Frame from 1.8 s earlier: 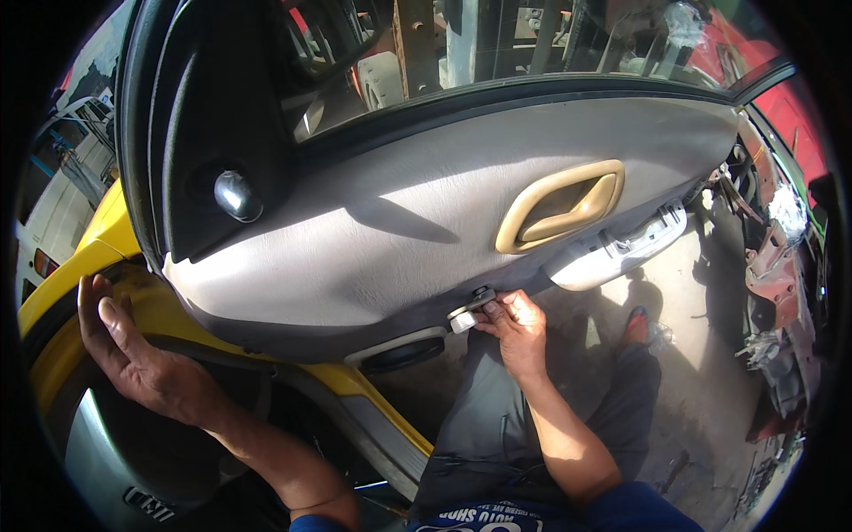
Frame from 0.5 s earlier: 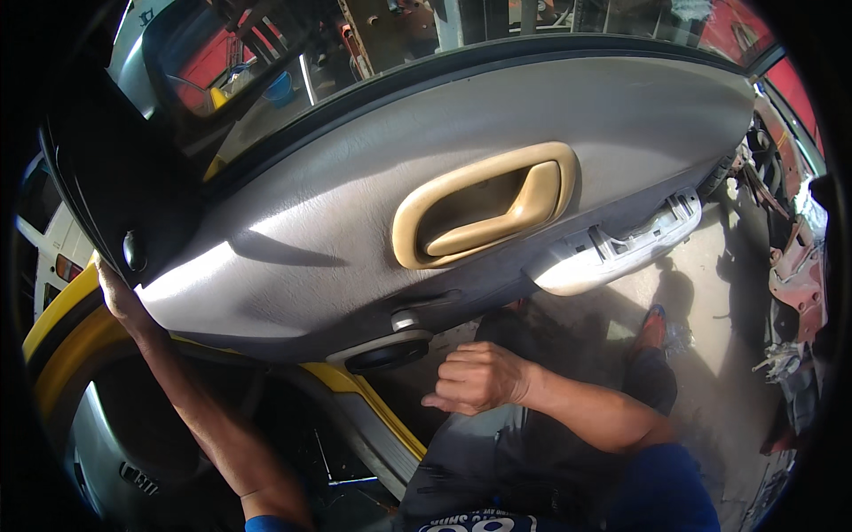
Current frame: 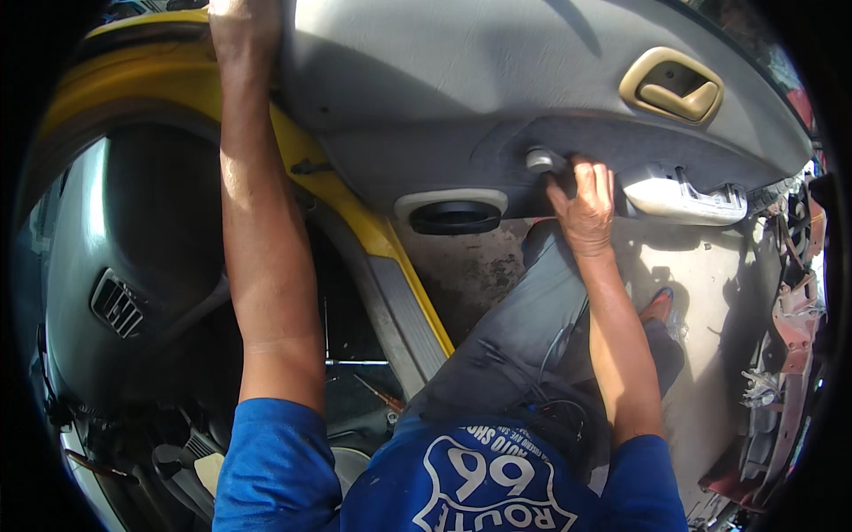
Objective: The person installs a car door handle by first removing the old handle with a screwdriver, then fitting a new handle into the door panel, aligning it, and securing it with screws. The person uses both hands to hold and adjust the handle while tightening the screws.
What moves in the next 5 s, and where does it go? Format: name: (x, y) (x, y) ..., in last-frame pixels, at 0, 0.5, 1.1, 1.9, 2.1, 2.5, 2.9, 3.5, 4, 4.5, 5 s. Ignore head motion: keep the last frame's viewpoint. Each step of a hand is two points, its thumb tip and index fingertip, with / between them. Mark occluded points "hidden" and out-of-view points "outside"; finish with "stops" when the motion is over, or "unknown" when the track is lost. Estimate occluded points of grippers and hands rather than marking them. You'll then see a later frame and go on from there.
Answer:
beige armrest handle cover: hidden hidden (231, 383) (231, 383) (231, 383) (237, 383) (244, 382) (251, 382) (232, 420) (688, 493) (726, 270)
left hand: outside (233, 67)/(204, 38) (375, 328)/(366, 322) (246, 356)/(233, 363) (247, 368)/(237, 374) (325, 277)/(320, 279) (291, 276)/(297, 286) (259, 376)/(252, 389) (220, 395)/(213, 397) (515, 335)/(482, 334) (705, 237)/(684, 229)
right hand: (554, 182)/(571, 158) (575, 188)/(583, 171) (619, 275)/(618, 271) (613, 304)/(612, 303) (613, 302)/(611, 300) (630, 329)/(631, 322) (647, 354)/(649, 348) (652, 342)/(650, 337) (643, 316)/(642, 303) (624, 373)/(614, 332) (719, 273)/(706, 262)

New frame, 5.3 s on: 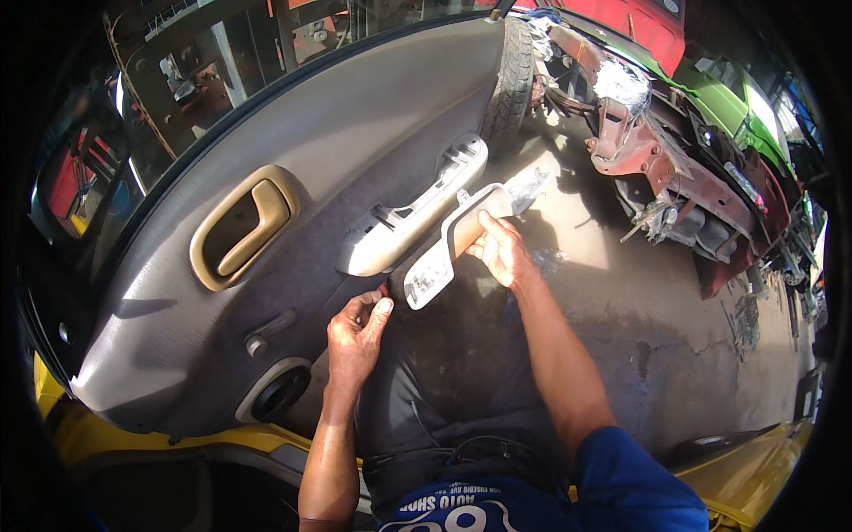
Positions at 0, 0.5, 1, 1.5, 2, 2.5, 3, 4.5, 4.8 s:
beige armrest handle cover: (473, 223) (480, 244) (486, 257) (472, 189) (416, 173) (453, 216) (513, 234) (459, 236) (465, 234)
left hand: (390, 299)/(380, 295) (409, 308)/(407, 315) (404, 299)/(399, 315) (383, 262)/(382, 260) (384, 211)/(376, 230) (399, 258)/(379, 257) (436, 300)/(431, 306) (450, 318)/(431, 304) (458, 318)/(440, 304)
right hand: (484, 211)/(471, 213) (489, 233)/(479, 241) (487, 239)/(482, 251) (499, 166)/(467, 145) (450, 164)/(422, 144) (489, 210)/(454, 191) (508, 223)/(503, 228) (477, 211)/(486, 217) (483, 213)/(493, 225)

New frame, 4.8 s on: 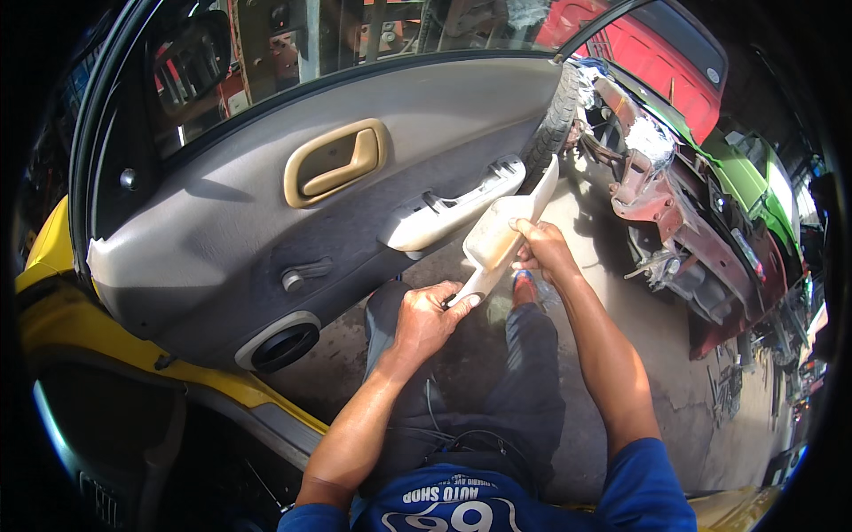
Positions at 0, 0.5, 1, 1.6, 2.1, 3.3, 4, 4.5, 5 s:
beige armrest handle cover: (499, 231) (491, 220) (470, 188) (470, 174) (524, 215) (475, 194) (461, 194) stops
left hand: (479, 302)/(463, 290) (444, 249)/(446, 264) (402, 186)/(406, 207) (405, 184)/(407, 198) (496, 312)/(505, 269) (422, 215)/(426, 220) (402, 204)/(405, 210) (407, 207)/(406, 224) (406, 201)/(402, 219)
right hand: (514, 222)/(519, 236) (524, 203)/(518, 216) (512, 176)/(510, 180) (505, 167)/(502, 172) (557, 207)/(535, 199) (511, 180)/(512, 183) (498, 182)/(507, 184) (496, 180)/(506, 180) (515, 154)/(520, 154)

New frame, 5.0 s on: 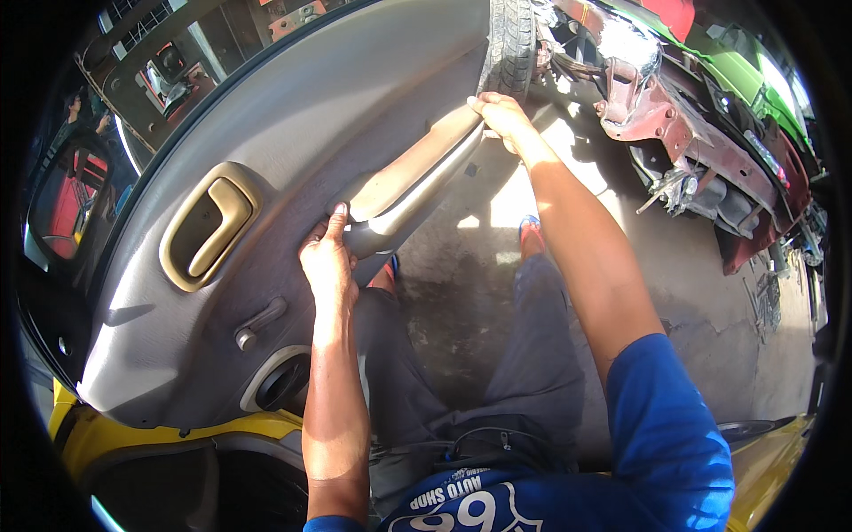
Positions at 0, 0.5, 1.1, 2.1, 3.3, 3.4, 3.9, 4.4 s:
beige armrest handle cover: (410, 165) (402, 161) (385, 148) (389, 151) (393, 146) (392, 145) (391, 146) (415, 156)
left hand: (342, 204)/(346, 224) (325, 212)/(333, 233) (300, 203)/(309, 224) (306, 204)/(315, 224) (294, 199)/(306, 221) (297, 200)/(306, 223) (303, 197)/(311, 224) (358, 192)/(345, 185)
right hand: (467, 99)/(476, 97) (451, 105)/(456, 104) (437, 83)/(445, 90) (441, 87)/(445, 93) (465, 79)/(458, 88) (461, 80)/(456, 88) (454, 89)/(458, 93) (451, 80)/(454, 86)

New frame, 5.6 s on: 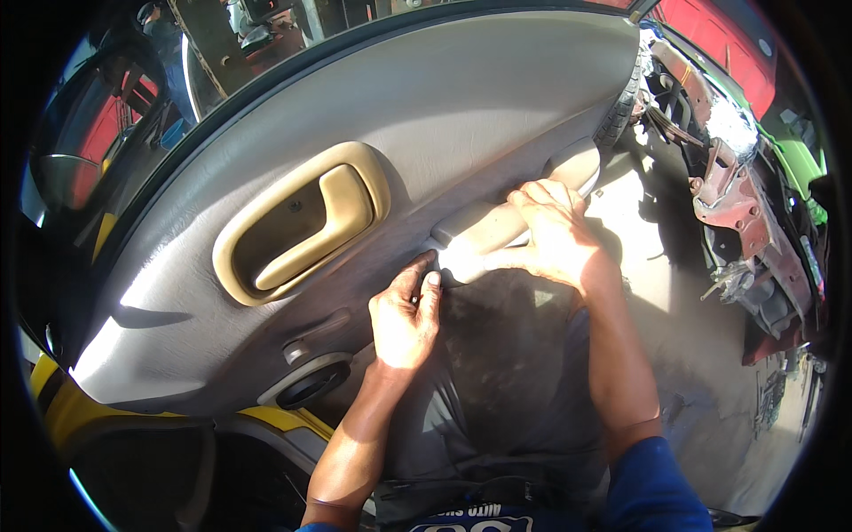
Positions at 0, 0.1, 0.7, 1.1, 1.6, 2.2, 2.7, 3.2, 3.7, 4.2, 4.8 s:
beige armrest handle cover: (513, 219) (509, 221) (516, 210) (510, 212) (541, 198) (548, 201) (563, 182) (560, 187) (564, 189) (567, 164) (374, 443)
left hand: (434, 274)/(429, 255) (439, 274)/(431, 254) (445, 269)/(438, 243) (462, 273)/(455, 234) (527, 245)/(490, 219) (522, 244)/(489, 213) (525, 242)/(496, 207) (529, 237)/(495, 213) (522, 233)/(491, 210) (538, 210)/(495, 195) (361, 490)/(332, 474)
right hand: (482, 226)/(513, 191) (480, 251)/(509, 198) (480, 255)/(504, 205) (510, 249)/(503, 195) (538, 228)/(528, 183) (546, 170)/(549, 160) (568, 144)/(571, 143) (581, 133)/(578, 140) (567, 157)/(569, 161) (573, 131)/(572, 135) (517, 420)/(502, 383)

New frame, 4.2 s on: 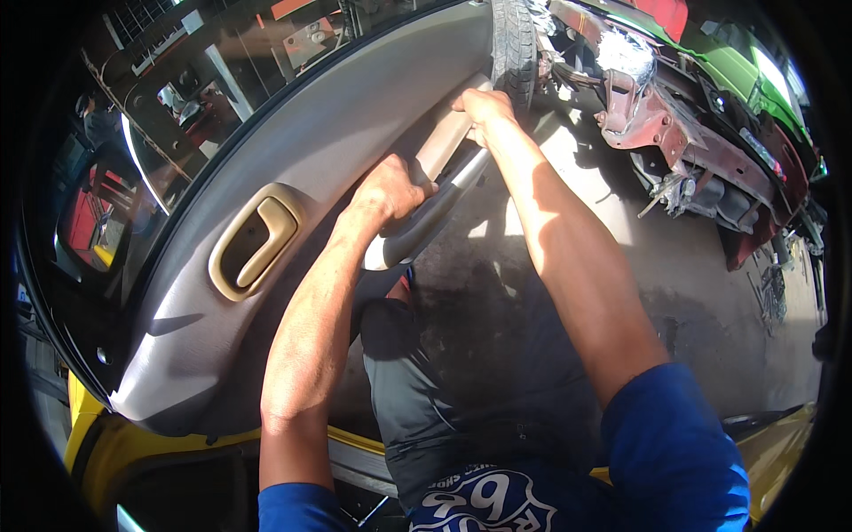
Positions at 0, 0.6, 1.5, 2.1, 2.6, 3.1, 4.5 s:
beige armrest handle cover: (437, 149) (350, 399) outside hidden hidden hidden hidden
amber-handled screwdriver: hidden hidden (414, 507) (333, 509) (524, 364) (512, 376) (513, 360)
small dark screws: hidden hidden hidden hidden (444, 356) (414, 349) (424, 318)
left hand: (441, 192)/(408, 191) (367, 463)/(340, 455) (405, 503)/(417, 514) (330, 502)/(335, 506) (430, 344)/(451, 334) (400, 339)/(415, 334) (413, 309)/(425, 303)
right hand: (457, 118)/(460, 121) (471, 363)/(452, 337) (432, 468)/(403, 438) (443, 521)/(412, 489) (549, 385)/(537, 359) (544, 390)/(534, 366) (536, 382)/(536, 357)

